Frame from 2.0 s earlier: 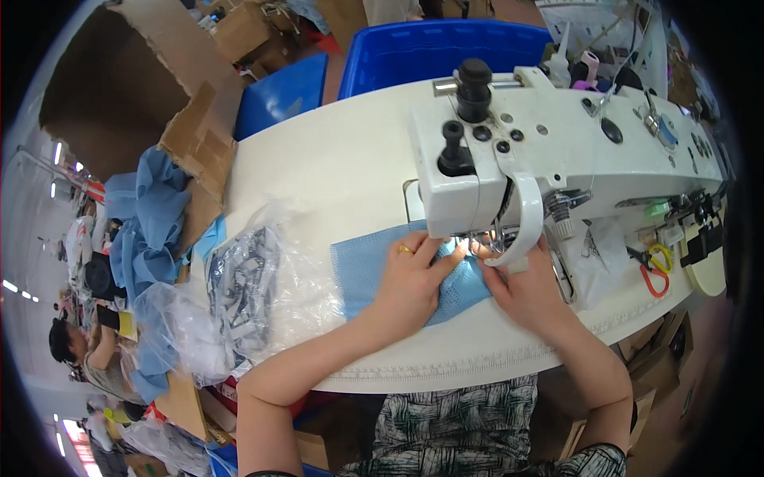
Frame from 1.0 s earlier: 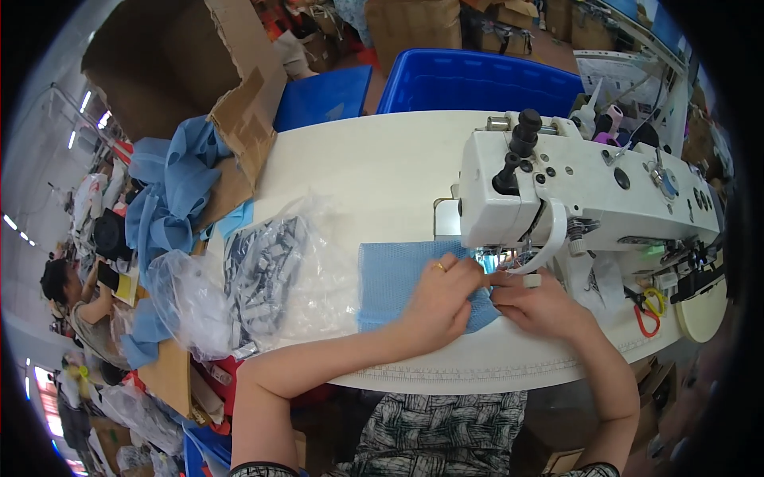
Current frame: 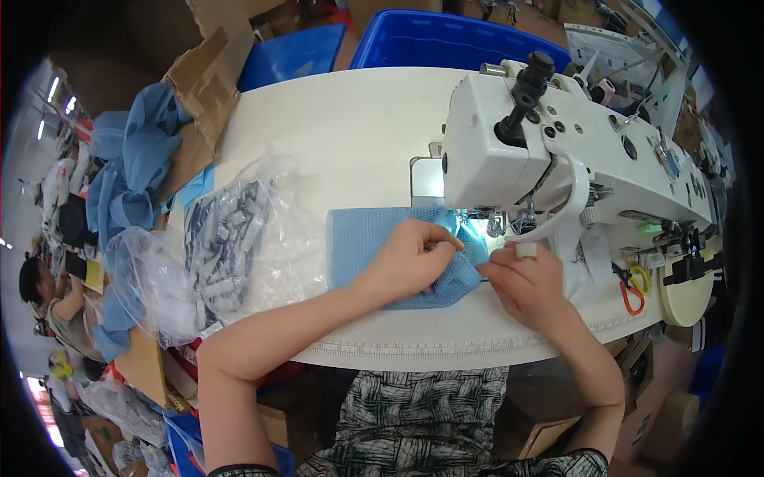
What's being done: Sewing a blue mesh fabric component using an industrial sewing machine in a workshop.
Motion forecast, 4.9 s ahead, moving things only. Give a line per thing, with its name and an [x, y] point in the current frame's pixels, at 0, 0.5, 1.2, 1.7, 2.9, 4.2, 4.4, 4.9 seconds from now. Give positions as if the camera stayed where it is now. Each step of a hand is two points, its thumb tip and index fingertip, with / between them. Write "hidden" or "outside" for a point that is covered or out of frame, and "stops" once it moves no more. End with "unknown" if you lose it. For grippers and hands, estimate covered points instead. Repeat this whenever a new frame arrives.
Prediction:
left hand: [454, 250]/[457, 256] [471, 245]/[464, 256] [465, 252]/[446, 258] [467, 249]/[446, 263] [445, 254]/[452, 241] [445, 256]/[452, 246] [446, 259]/[455, 249] [441, 252]/[447, 243]
right hand: [493, 280]/[482, 272] [498, 272]/[487, 260] [475, 286]/[471, 276] [480, 282]/[481, 273] [478, 295]/[462, 266] [478, 282]/[463, 249] stops

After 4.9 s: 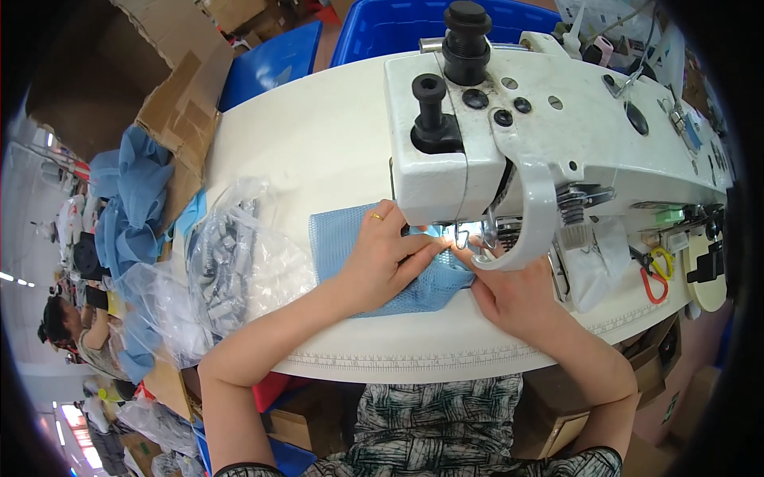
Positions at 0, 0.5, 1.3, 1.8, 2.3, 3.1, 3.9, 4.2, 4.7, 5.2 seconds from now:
light blue mesh fabric piece: [372, 254] [372, 246] [368, 254] [383, 251] [388, 255] [392, 255] [384, 256] [386, 256] [376, 256] [377, 255]
left hand: [434, 256]/[441, 245] [434, 263]/[434, 249] [433, 291]/[436, 256] [455, 307]/[462, 294] [453, 290]/[445, 273] [458, 291]/[449, 280] [454, 292]/[461, 254] [450, 292]/[463, 262] [444, 295]/[450, 258] [449, 294]/[445, 264]
right hand: [476, 280]/[458, 251] [479, 275]/[460, 242] [490, 309]/[479, 306] [467, 269]/[477, 260] [490, 258]/[505, 259] [487, 257]/[499, 256] [500, 284]/[479, 268] [513, 265]/[475, 234] [486, 293]/[462, 269] [479, 288]/[462, 249]

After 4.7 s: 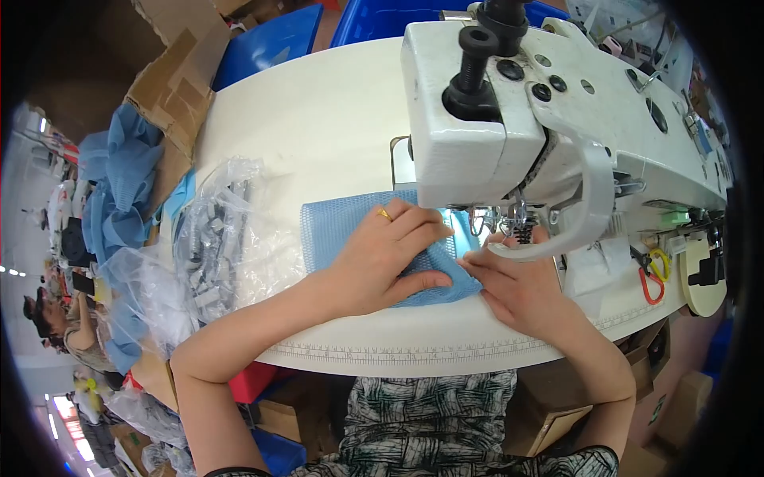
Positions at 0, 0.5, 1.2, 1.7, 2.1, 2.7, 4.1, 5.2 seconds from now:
light blue mesh fabric piece: [372, 243] [373, 242] [371, 243] [369, 237] [368, 223] [374, 244] [368, 247] [366, 245]
left hand: [443, 287]/[450, 248] [449, 285]/[445, 254] [448, 277]/[446, 240] [443, 277]/[445, 246] [438, 263]/[439, 232] [436, 318]/[448, 307] [468, 269]/[436, 282] [438, 265]/[443, 250]
right hand: [485, 286]/[462, 260] [478, 280]/[462, 239] [482, 273]/[467, 251] [481, 286]/[466, 262] [483, 273]/[465, 249] [474, 308]/[457, 289] [490, 274]/[473, 250] [484, 286]/[463, 262]

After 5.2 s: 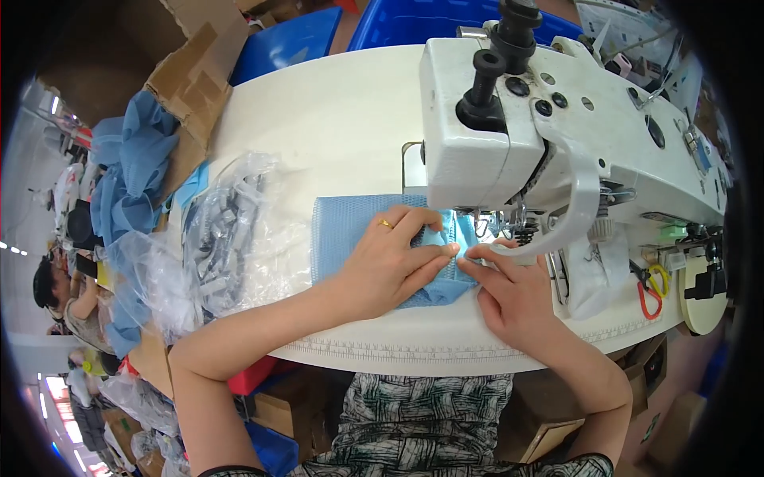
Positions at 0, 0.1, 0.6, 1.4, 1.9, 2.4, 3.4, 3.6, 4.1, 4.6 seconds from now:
light blue mesh fabric piece: [375, 243] [376, 245] [375, 233] [374, 214] [375, 235] [370, 235] [376, 240] stops
left hand: [443, 267]/[449, 253] [445, 268]/[449, 253] [443, 252]/[446, 242] [410, 255]/[417, 245] [454, 259]/[437, 279] [458, 247]/[437, 264] [467, 262]/[460, 270] [468, 258]/[460, 263] [462, 256]/[451, 277] [454, 256]/[442, 265]
right hand: [486, 291]/[467, 266] [486, 290]/[467, 264] [488, 285]/[469, 259] [488, 274]/[465, 249] [469, 306]/[457, 292] [466, 304]/[458, 289] [480, 289]/[478, 278] [481, 290]/[477, 279] [485, 289]/[479, 279] [482, 296]/[476, 285]

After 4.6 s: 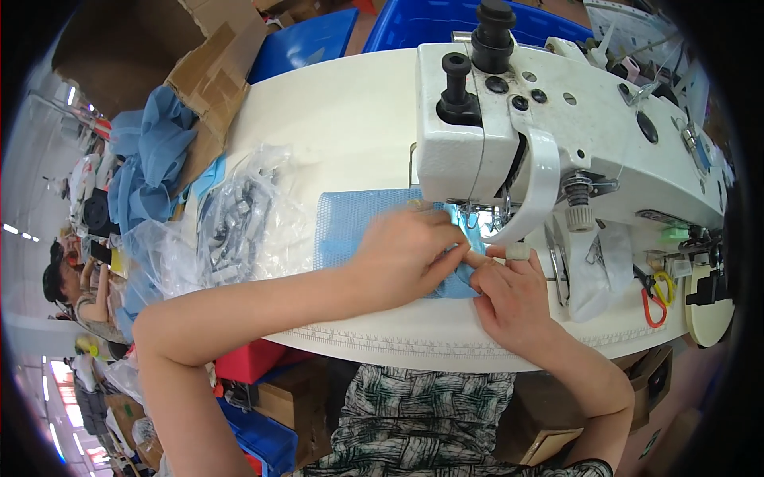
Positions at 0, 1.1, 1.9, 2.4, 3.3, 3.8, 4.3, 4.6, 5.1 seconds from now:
light blue mesh fabric piece: [380, 236] [380, 237] [382, 217] [383, 220] [374, 229] [379, 234] stops
left hand: [455, 253]/[443, 262] [445, 269]/[455, 253] [440, 246]/[452, 232] [417, 291]/[443, 281] [465, 250]/[446, 257] [459, 264]/[444, 275] [452, 276]/[444, 268] [451, 270]/[454, 243] [456, 266]/[457, 242]
right hand: [483, 294]/[477, 282] [475, 287]/[470, 275] [484, 274]/[473, 251] [479, 282]/[463, 261] [465, 296]/[460, 283] [481, 284]/[471, 263] [483, 294]/[471, 275] [479, 301]/[471, 288] [488, 292]/[480, 278]

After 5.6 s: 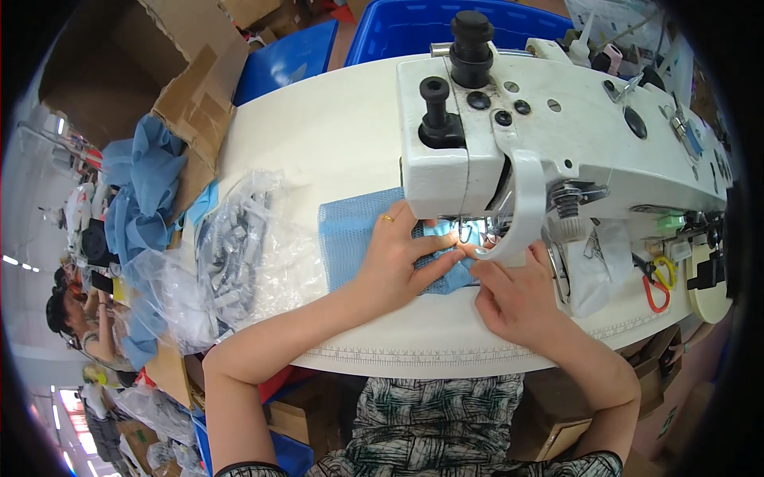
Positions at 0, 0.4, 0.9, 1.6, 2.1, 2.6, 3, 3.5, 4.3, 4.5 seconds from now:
left hand: [455, 265]/[452, 247] [423, 264]/[431, 251] [446, 293]/[446, 285] [465, 279]/[445, 291] [468, 281]/[443, 287] [441, 278]/[440, 260] [446, 273]/[450, 255] [445, 265]/[449, 249] [441, 301]/[441, 299] [457, 262]/[442, 277]
right hand: [487, 291]/[475, 270] [484, 291]/[472, 270] [472, 310]/[465, 299] [475, 306]/[469, 294] [484, 295]/[466, 257] [480, 299]/[458, 269] [483, 299]/[463, 269] [490, 287]/[464, 254] [474, 307]/[462, 291] [471, 300]/[467, 290]

